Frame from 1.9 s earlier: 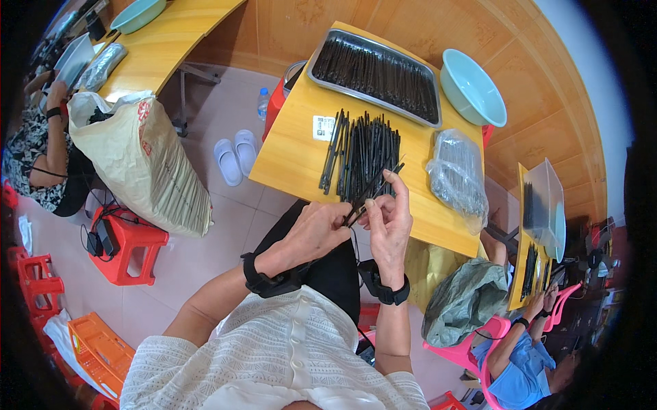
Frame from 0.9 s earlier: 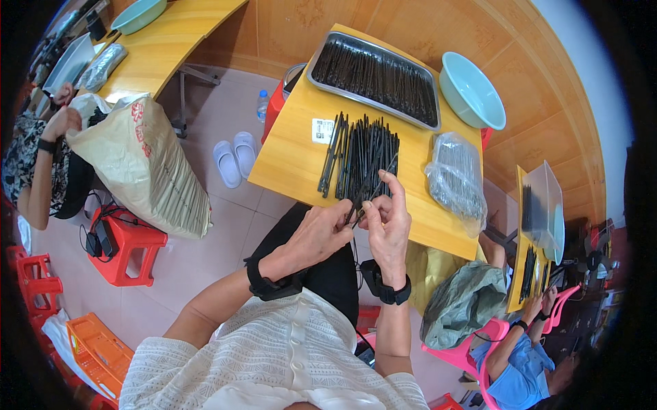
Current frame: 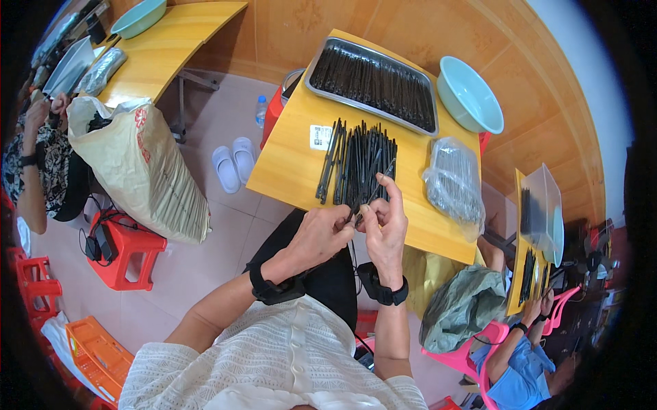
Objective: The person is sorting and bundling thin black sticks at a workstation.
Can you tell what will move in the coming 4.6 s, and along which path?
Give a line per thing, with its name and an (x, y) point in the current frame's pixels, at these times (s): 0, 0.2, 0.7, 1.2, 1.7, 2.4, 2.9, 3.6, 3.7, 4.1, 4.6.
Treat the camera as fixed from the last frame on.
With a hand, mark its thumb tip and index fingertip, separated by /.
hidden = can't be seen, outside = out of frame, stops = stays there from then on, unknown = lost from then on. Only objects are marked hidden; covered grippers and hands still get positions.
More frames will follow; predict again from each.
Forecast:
black hinged rib stick: (360, 204) (359, 204) (358, 201) (312, 94) (325, 73) hidden hidden hidden hidden hidden hidden
black hinged rib stick: (327, 160) (327, 160) (327, 160) (327, 160) (327, 160) (327, 160) (327, 160) (328, 155) (329, 156) (313, 154) (345, 171)
left hand: (349, 225)/(341, 228) (351, 223)/(342, 228) (351, 227)/(356, 232) (321, 91)/(317, 97) (326, 81)/(313, 72) (318, 68)/(314, 62) (316, 180)/(309, 169) (314, 185)/(311, 168) (313, 183)/(309, 168) (306, 178)/(303, 174) (332, 207)/(326, 195)
right hand: (365, 209)/(379, 178) (365, 208)/(378, 176) (368, 207)/(387, 176) (424, 205)/(425, 203) (413, 209)/(414, 209) (414, 206)/(414, 207) (414, 204)/(414, 206) (415, 205)/(416, 205) (415, 204)/(415, 205) (414, 204)/(414, 205) (381, 211)/(381, 209)

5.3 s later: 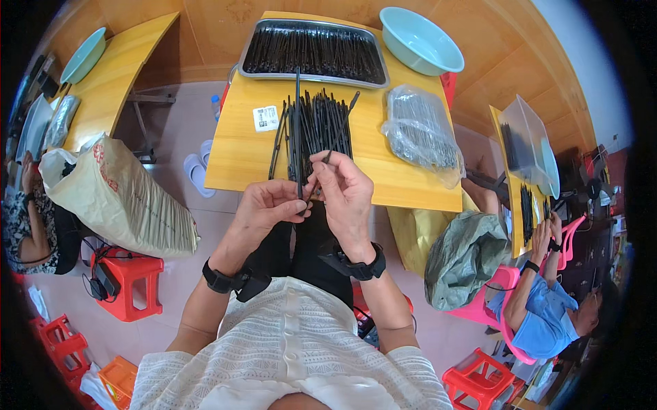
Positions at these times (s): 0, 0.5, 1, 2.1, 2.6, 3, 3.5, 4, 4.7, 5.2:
black hinged rib stick: (300, 143) (274, 140) (266, 147) (264, 152) (267, 151) (260, 149) (283, 147) (310, 148) stops
thin silver metal wire: hidden hidden hidden hidden (445, 165) (444, 161) (450, 131) (348, 179) hidden hidden
left hand: (303, 206)/(306, 193) (283, 195)/(286, 189) (274, 199)/(277, 193) (272, 201)/(276, 196) (276, 200)/(280, 196) (271, 198)/(273, 194) (288, 199)/(292, 195) (312, 210)/(319, 187) (313, 212)/(315, 185) (315, 211)/(313, 169)
right hand: (317, 167)/(313, 162) (454, 150)/(451, 150) (427, 142)/(431, 142) (436, 140)/(433, 143) (456, 172)/(454, 177) (452, 176)/(451, 180) (443, 181)/(438, 179) (358, 164)/(354, 157) (343, 164)/(339, 157) (335, 176)/(332, 167)

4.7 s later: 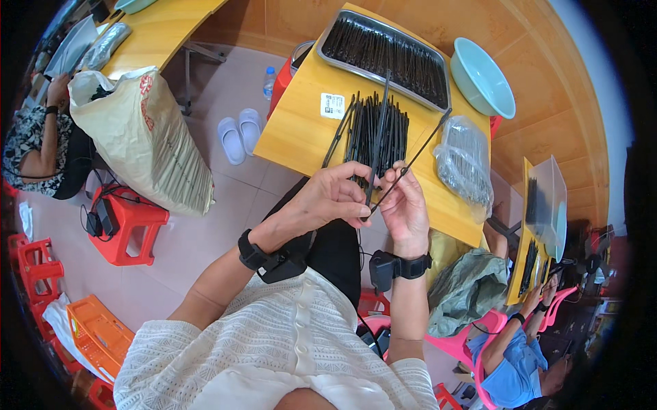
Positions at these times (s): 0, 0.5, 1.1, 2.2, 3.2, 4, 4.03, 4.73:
black hinged rib stick: (378, 148) (377, 147) (379, 146) (355, 152) (354, 157) (358, 163) (358, 163) (372, 170)
thin silver metal wire: hidden hidden hidden (393, 136) (389, 147) (389, 151) stops
left hand: (367, 209)/(373, 184) (368, 209)/(374, 168) (368, 207)/(375, 170) (363, 200)/(362, 196) (357, 194)/(355, 193) (355, 195)/(349, 191) (355, 196)/(349, 192) (354, 200)/(343, 196)
right hand: (400, 173)/(398, 165) (391, 182)/(390, 172) (390, 180)/(389, 170) (378, 171)/(377, 160) (380, 160)/(380, 151) (381, 163)/(388, 149) (380, 163)/(387, 149) (374, 169)/(383, 159)

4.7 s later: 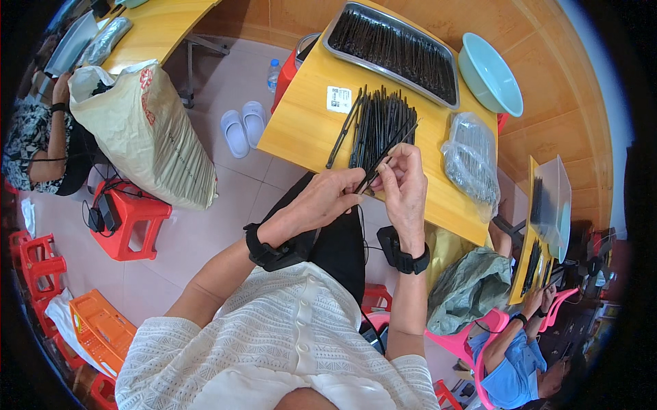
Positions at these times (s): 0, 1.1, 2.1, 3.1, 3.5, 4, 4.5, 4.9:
black hinged rib stick: (379, 166) (368, 167) (340, 68) (344, 31) hidden hidden hidden hidden
left hand: (360, 196)/(349, 193) (355, 191)/(353, 194) (343, 82)/(335, 82) (343, 40)/(332, 35) (327, 129)/(320, 130) (323, 149)/(313, 142) (320, 146)/(318, 140) (335, 169)/(333, 163)
right hand: (381, 165)/(390, 155) (374, 174)/(381, 160) (442, 183)/(438, 180) (432, 189)/(433, 186) stops

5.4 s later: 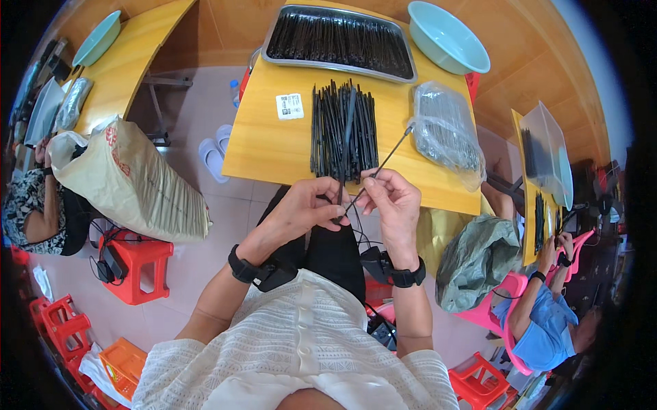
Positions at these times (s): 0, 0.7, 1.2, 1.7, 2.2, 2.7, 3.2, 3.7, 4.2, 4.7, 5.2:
black hinged rib stick: (346, 156) (309, 143) (299, 146) (296, 147) (298, 149) (303, 153) (306, 155) (306, 155) (308, 154) (325, 151) (320, 151)
thin silver metal wire: hidden hidden hidden hidden hidden hidden hidden hidden (480, 174) (480, 162) (358, 172)
left hand: (343, 210)/(345, 201) (319, 211)/(321, 200) (311, 209)/(314, 199) (309, 209)/(310, 202) (311, 211)/(315, 202) (313, 213)/(316, 205) (314, 213)/(318, 205) (315, 214)/(319, 206) (315, 213)/(320, 205) (334, 217)/(340, 189) (335, 223)/(340, 175)
right hand: (367, 181)/(363, 173) (480, 159)/(473, 157) (446, 139)/(450, 139) (449, 144)/(451, 146) (454, 142)/(454, 146) (460, 144)/(458, 146) (461, 140)/(461, 146) (463, 148)/(462, 154) (479, 190)/(478, 195) (471, 208)/(468, 203) (362, 183)/(359, 178)

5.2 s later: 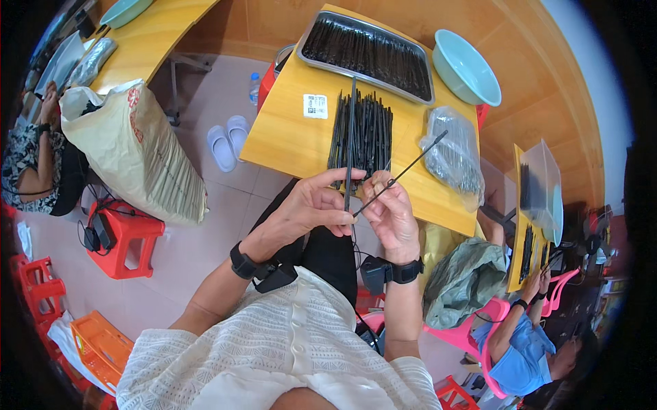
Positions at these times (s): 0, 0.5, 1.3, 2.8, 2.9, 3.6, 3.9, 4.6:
black hinged rib stick: (350, 150) (354, 147) (356, 150) (331, 156) (333, 156) (337, 159) (339, 163) (342, 166)
thin silver metal wire: (378, 176) (377, 153) hidden (374, 158) (373, 158) (383, 149) stops
left hand: (352, 219)/(361, 176) (352, 218)/(361, 171) (352, 220)/(361, 181) (345, 201)/(344, 196) (346, 202)/(344, 197) (343, 206)/(338, 204) stops
right hand: (380, 186)/(378, 182) (366, 187)/(364, 184) (369, 185)/(369, 185) (370, 167)/(367, 160) (370, 166)/(366, 159) (367, 168)/(377, 155) (364, 169)/(373, 153) (364, 170)/(372, 158)

